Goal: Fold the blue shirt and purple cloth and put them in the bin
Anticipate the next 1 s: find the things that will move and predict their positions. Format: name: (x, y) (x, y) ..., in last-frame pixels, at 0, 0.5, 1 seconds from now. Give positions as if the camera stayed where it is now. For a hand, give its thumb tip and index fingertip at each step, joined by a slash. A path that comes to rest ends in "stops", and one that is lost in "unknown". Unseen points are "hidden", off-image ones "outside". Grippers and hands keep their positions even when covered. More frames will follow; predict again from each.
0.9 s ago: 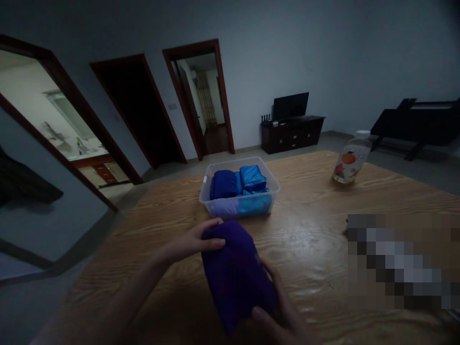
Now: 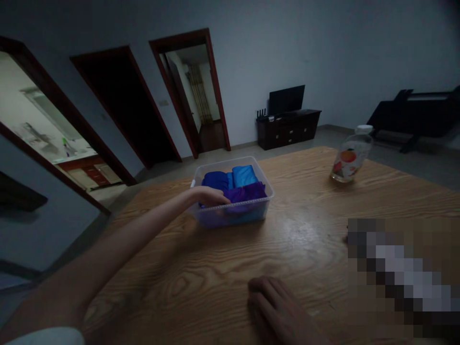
left hand: (234, 208)/(231, 212) (242, 209)/(256, 191) unknown

